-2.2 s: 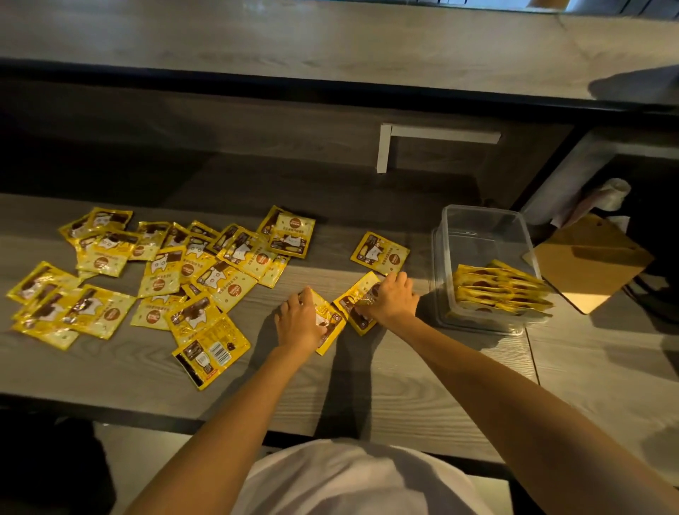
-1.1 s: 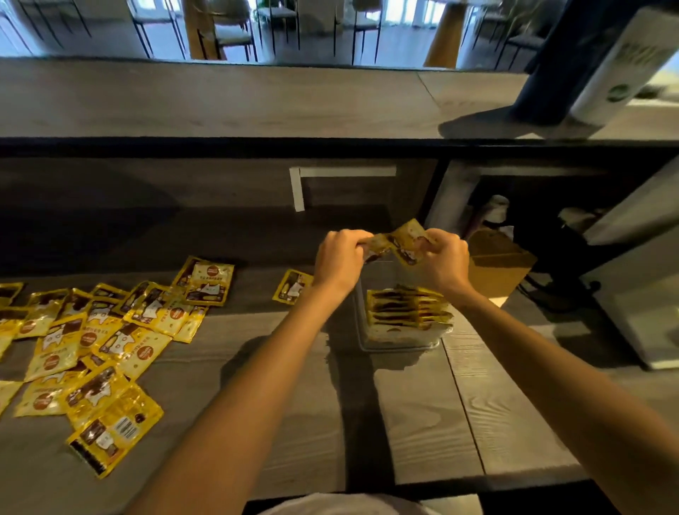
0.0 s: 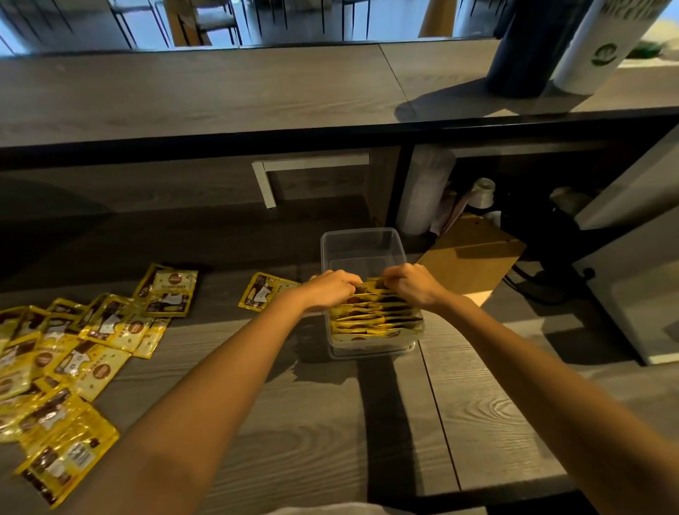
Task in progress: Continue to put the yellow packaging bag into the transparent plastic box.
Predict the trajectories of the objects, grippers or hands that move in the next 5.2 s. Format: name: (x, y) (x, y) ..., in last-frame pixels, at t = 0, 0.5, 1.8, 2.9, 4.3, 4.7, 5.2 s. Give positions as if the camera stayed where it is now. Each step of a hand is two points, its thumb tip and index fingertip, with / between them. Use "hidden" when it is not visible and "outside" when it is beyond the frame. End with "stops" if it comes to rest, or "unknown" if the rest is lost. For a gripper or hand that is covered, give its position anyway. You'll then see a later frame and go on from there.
yellow sachet: (267, 293) (267, 293) (269, 292) (260, 340) (390, 225) (391, 257) (384, 269)
yellow sachet: (117, 323) (117, 323) (117, 323) (210, 377) (342, 244) (361, 243) (357, 283)
yellow sachet: (147, 336) (147, 336) (148, 339) (199, 343) (198, 350) stops
left hand: (351, 287)/(364, 301) (355, 289)/(351, 310) (187, 336)/(181, 313) (203, 359)/(191, 339) (329, 238)/(333, 234) (346, 242)/(353, 237) (342, 284)/(358, 280)
right hand: (387, 275)/(378, 284) (387, 280)/(376, 290) (253, 333)/(256, 305) (253, 345)/(268, 302) (408, 233)/(396, 217) (413, 246)/(400, 242) (391, 263)/(380, 266)

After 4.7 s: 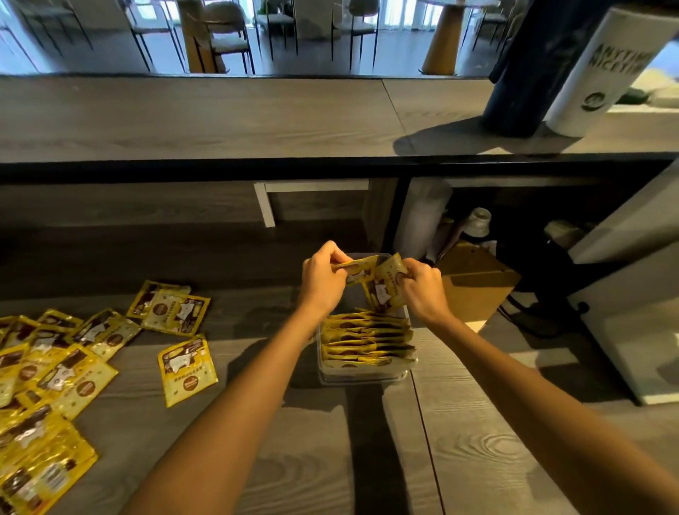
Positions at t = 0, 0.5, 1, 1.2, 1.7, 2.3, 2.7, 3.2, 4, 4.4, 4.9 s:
yellow sachet: (386, 282) (379, 294) (377, 307) (374, 311) (370, 310) hidden hidden hidden hidden hidden hidden
yellow sachet: (356, 269) (352, 308) (354, 311) (355, 315) (350, 313) hidden hidden hidden hidden hidden hidden
yellow sachet: (187, 370) (187, 370) (187, 370) (187, 370) (187, 370) (205, 377) (196, 364) (220, 380) (243, 387) (249, 377) (321, 260)
yellow sachet: (42, 476) (42, 476) (42, 476) (42, 476) (42, 476) (42, 476) (36, 474) (158, 414) (151, 401) (154, 377) (250, 268)
left hand: (341, 267)/(349, 263) (336, 308)/(352, 305) (337, 302)/(340, 327) (353, 310)/(344, 330) (334, 301)/(347, 300) (181, 344)/(195, 334) (94, 445)/(92, 423) (146, 460)/(170, 393) (150, 405)/(154, 392) (158, 377)/(156, 376) (245, 271)/(250, 268)
right hand: (408, 274)/(396, 269) (386, 290)/(375, 292) (378, 304)/(375, 316) (378, 304)/(369, 314) (373, 297)/(368, 305) (233, 361)/(226, 337) (175, 418)/(173, 385) (207, 407)/(190, 372) (227, 420)/(236, 363) (230, 374)/(240, 342) (327, 255)/(328, 248)

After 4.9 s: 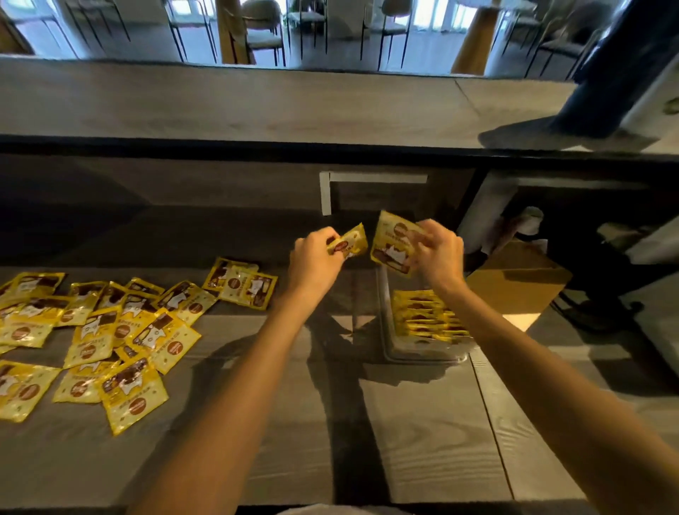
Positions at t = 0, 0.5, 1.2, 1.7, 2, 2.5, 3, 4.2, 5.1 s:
yellow sachet: (397, 243) (444, 255) (441, 289) (440, 289) hidden hidden hidden hidden hidden
yellow sachet: (349, 243) (432, 261) (430, 288) (426, 287) hidden hidden hidden hidden hidden
yellow sachet: (133, 393) (133, 393) (133, 393) (133, 393) (133, 393) (129, 390) (185, 376) (267, 377) (359, 252)
yellow sachet: (164, 340) (164, 340) (164, 340) (164, 340) (164, 340) (164, 340) (164, 340) (220, 397) (326, 283)
left hand: (339, 247)/(341, 245) (411, 261)/(423, 261) (411, 286)/(410, 304) (411, 288)/(414, 278) (371, 271)/(377, 260) (182, 358)/(170, 346) (168, 390)/(181, 371) (229, 393)/(220, 344) (310, 275)/(318, 270)
right hand: (409, 237)/(408, 231) (458, 245)/(451, 245) (454, 282)/(439, 289) (445, 280)/(431, 286) (415, 280)/(404, 256) (248, 376)/(239, 354) (193, 385)/(196, 369) (274, 382)/(270, 334) (378, 251)/(374, 244)

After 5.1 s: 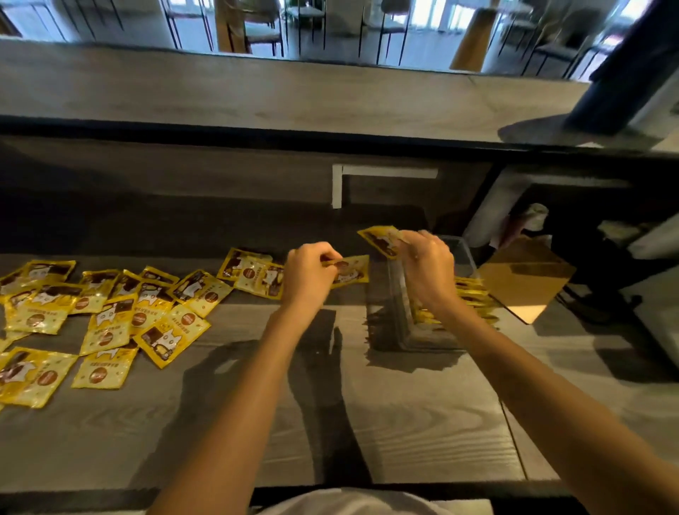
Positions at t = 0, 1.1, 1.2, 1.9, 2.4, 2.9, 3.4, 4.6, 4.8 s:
yellow sachet: (383, 240) (459, 270) (456, 272) (456, 275) hidden hidden hidden hidden hidden
yellow sachet: (348, 271) (427, 277) (425, 278) (425, 278) hidden hidden hidden hidden hidden
yellow sachet: (171, 333) (171, 333) (171, 333) (171, 333) (171, 333) (184, 331) (207, 338) (289, 357) (307, 362)
yellow sachet: (109, 325) (109, 325) (109, 325) (109, 325) (109, 325) (109, 325) (111, 324) (223, 368) (236, 373)
left hand: (334, 263)/(341, 258) (422, 270)/(427, 273) (421, 271)/(425, 273) (416, 263)/(422, 258) (282, 271)/(288, 262) (190, 356)/(183, 327) (147, 333)/(120, 315) (225, 366)/(210, 312) (227, 359)/(226, 329)
right hand: (401, 239)/(396, 234) (465, 271)/(447, 269) (461, 273)/(445, 273) (459, 269)/(450, 275) (340, 298)/(330, 276) (231, 354)/(225, 335) (199, 353)/(192, 328) (275, 358)/(282, 315) (298, 354)/(306, 324)

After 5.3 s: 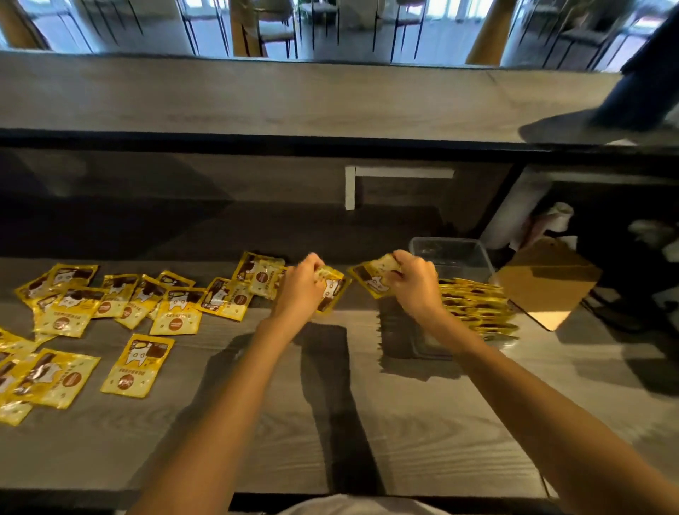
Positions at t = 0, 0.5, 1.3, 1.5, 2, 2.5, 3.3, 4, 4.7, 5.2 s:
yellow sachet: (378, 275) (482, 246) (468, 271) (466, 277) (465, 275) hidden hidden hidden hidden hidden
yellow sachet: (328, 289) (451, 246) (443, 274) (441, 281) (436, 278) hidden hidden hidden hidden hidden
yellow sachet: (178, 311) (178, 311) (178, 311) (178, 311) (178, 311) (178, 311) (199, 315) (231, 368) (311, 298) (431, 232)
yellow sachet: (226, 298) (226, 298) (226, 298) (226, 298) (226, 298) (226, 298) (244, 315) (300, 358) (364, 307) (473, 230)
left hand: (317, 275)/(320, 266) (438, 241)/(451, 235) (442, 269)/(445, 275) (444, 274)/(444, 280) (427, 264)/(433, 259) (282, 296)/(290, 286) (202, 346)/(198, 322) (234, 364)/(212, 324) (297, 287)/(309, 275) (410, 228)/(427, 218)
right hand: (389, 271)/(386, 262) (487, 249)/(481, 235) (472, 269)/(462, 275) (468, 271)/(459, 278) (468, 262)/(461, 272) (330, 308)/(324, 287) (247, 331)/(248, 329) (288, 365)/(294, 320) (363, 287)/(364, 288) (495, 233)/(489, 213)

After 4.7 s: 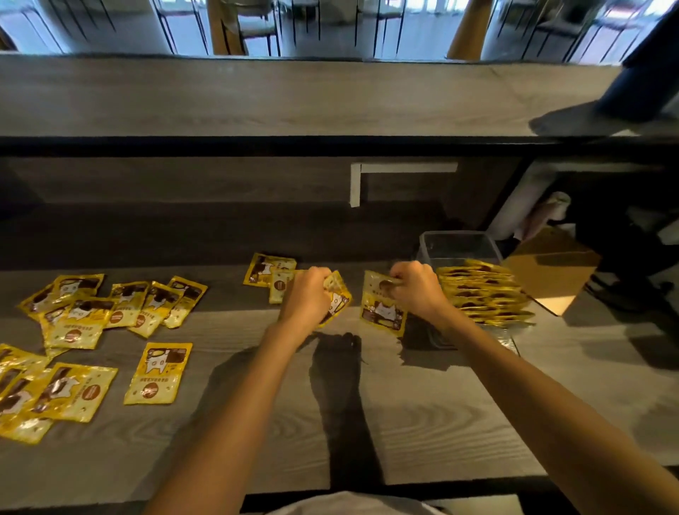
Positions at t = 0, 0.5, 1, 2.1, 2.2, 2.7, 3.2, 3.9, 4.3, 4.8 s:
yellow sachet: (332, 296) (450, 226) (467, 256) (455, 267) hidden hidden hidden hidden hidden hidden
yellow sachet: (384, 303) (488, 223) (486, 250) (475, 267) hidden hidden hidden hidden hidden hidden
yellow sachet: (158, 373) (158, 373) (158, 373) (158, 373) (158, 373) (158, 373) (166, 367) (256, 352) (304, 365) (312, 386)
yellow sachet: (285, 285) (285, 285) (285, 285) (285, 285) (285, 285) (285, 285) (295, 287) (320, 307) (353, 337) (388, 362)
left hand: (320, 286)/(329, 274) (429, 223)/(445, 213) (458, 256)/(472, 258) (441, 255)/(444, 251) (428, 249)/(433, 244) (270, 322)/(267, 317) (211, 359)/(178, 350) (267, 358)/(269, 356) (305, 360)/(294, 329) (317, 379)/(296, 349)
right hand: (383, 283)/(384, 284) (509, 224)/(502, 206) (497, 251)/(484, 235) (478, 254)/(472, 260) (466, 254)/(458, 252) (321, 335)/(312, 311) (274, 339)/(273, 308) (319, 328)/(318, 323) (351, 337)/(341, 318) (373, 349)/(365, 317)

